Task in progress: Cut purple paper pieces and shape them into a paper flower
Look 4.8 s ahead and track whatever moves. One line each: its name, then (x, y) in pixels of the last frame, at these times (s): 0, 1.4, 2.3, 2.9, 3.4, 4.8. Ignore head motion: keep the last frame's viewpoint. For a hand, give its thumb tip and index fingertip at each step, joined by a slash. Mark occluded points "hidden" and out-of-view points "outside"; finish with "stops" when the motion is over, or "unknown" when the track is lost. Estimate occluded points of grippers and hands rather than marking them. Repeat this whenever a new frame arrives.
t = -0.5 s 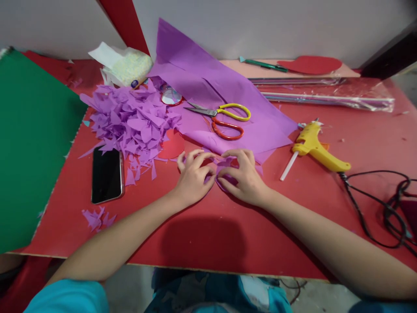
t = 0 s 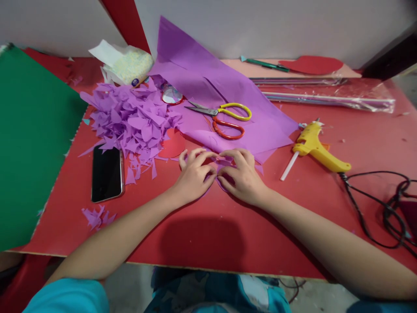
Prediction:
left hand: (215, 173)/(214, 175) (214, 173)/(214, 176) (212, 163)/(211, 167) (213, 164)/(213, 167) (213, 165)/(213, 167) (213, 172)/(214, 174)
right hand: (220, 174)/(220, 175) (222, 171)/(221, 170) (231, 161)/(236, 148) (228, 166)/(232, 146) (229, 163)/(232, 149) (225, 173)/(223, 172)

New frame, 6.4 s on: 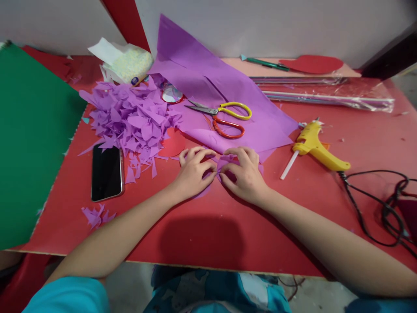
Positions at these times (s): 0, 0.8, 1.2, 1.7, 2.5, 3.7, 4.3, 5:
left hand: (215, 171)/(215, 173) (213, 170)/(213, 172) (215, 170)/(214, 172) (214, 170)/(215, 171) (215, 171)/(215, 172) (211, 162)/(211, 165) (213, 170)/(213, 172) (214, 172)/(214, 173)
right hand: (222, 171)/(222, 173) (226, 169)/(227, 170) (221, 172)/(222, 173) (218, 171)/(221, 173) (219, 170)/(217, 172) (230, 165)/(233, 151) (229, 169)/(228, 169) (220, 173)/(220, 174)

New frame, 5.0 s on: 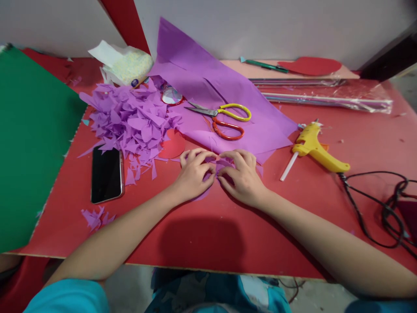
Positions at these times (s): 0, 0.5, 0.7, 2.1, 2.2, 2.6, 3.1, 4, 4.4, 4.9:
purple paper petal piece: (220, 166) (219, 166) (219, 166) (226, 159) (226, 160) (225, 164) (225, 170) (223, 158) (222, 164) (219, 166)
left hand: (214, 173)/(214, 175) (215, 176)/(215, 174) (216, 175)/(215, 174) (212, 163)/(211, 165) (214, 164)/(212, 167) (213, 165)/(212, 167) (218, 173)/(217, 176) (210, 162)/(210, 164) (211, 167)/(211, 170) (212, 172)/(212, 175)
right hand: (220, 174)/(220, 175) (219, 173)/(220, 175) (220, 173)/(219, 175) (234, 161)/(238, 147) (233, 162)/(238, 147) (232, 161)/(238, 147) (227, 166)/(231, 153) (227, 165)/(236, 149) (233, 167)/(231, 158) (226, 168)/(225, 169)

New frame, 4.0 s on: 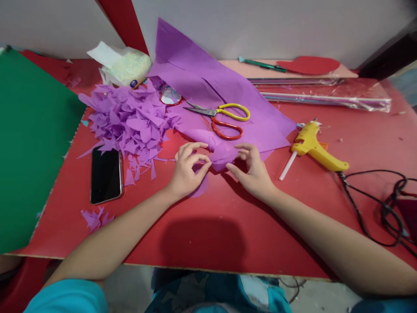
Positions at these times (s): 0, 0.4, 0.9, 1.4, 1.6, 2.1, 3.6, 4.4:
purple paper petal piece: (222, 157) (221, 163) (218, 166) (218, 166) (217, 166) (216, 165) (219, 167) (216, 164)
left hand: (209, 162)/(209, 164) (210, 167)/(210, 170) (211, 172)/(211, 175) stops
right hand: (226, 165)/(234, 149) (232, 167)/(230, 157) (225, 168)/(224, 169) (224, 169)/(224, 171) (221, 170)/(222, 172) (219, 165)/(220, 167) (224, 165)/(223, 162) (216, 170)/(217, 172)

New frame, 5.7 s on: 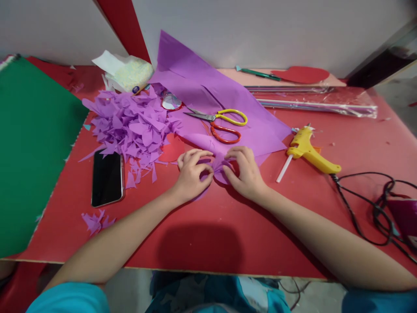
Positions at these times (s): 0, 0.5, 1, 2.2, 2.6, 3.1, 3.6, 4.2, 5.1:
left hand: (211, 172)/(212, 175) (211, 168)/(211, 172) (212, 174)/(212, 177) (212, 176)/(213, 180) (217, 179)/(217, 179) (217, 179)/(217, 179) (219, 177)/(217, 177) stops
right hand: (226, 166)/(223, 161) (226, 168)/(228, 171) (232, 166)/(234, 170) (227, 174)/(230, 174) (220, 181)/(220, 176) (221, 180)/(221, 180) (220, 178)/(219, 178) (221, 181)/(220, 182) (224, 179)/(221, 182)

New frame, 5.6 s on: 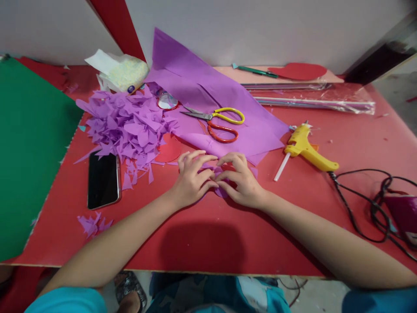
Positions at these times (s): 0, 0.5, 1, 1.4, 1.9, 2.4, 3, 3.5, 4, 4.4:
purple paper petal piece: (218, 173) (215, 170) (216, 170) (216, 169) (215, 168) (216, 170) (212, 170) (212, 171) (209, 169) (209, 169)
left hand: (220, 182)/(213, 178) (217, 177)/(210, 176) (218, 179)/(209, 178) (218, 179)/(211, 175) (216, 178)/(213, 176) (213, 177)/(213, 177) (212, 179)/(213, 184) (211, 184)/(218, 182) (199, 172)/(206, 163) (185, 170)/(192, 165)
right hand: (219, 180)/(217, 182) (218, 177)/(215, 182) (219, 180)/(217, 184) (222, 173)/(219, 175) (219, 175)/(218, 177) (219, 175)/(217, 178) (217, 175)/(215, 180) (219, 174)/(215, 176) (226, 169)/(226, 171) (226, 171)/(225, 171)

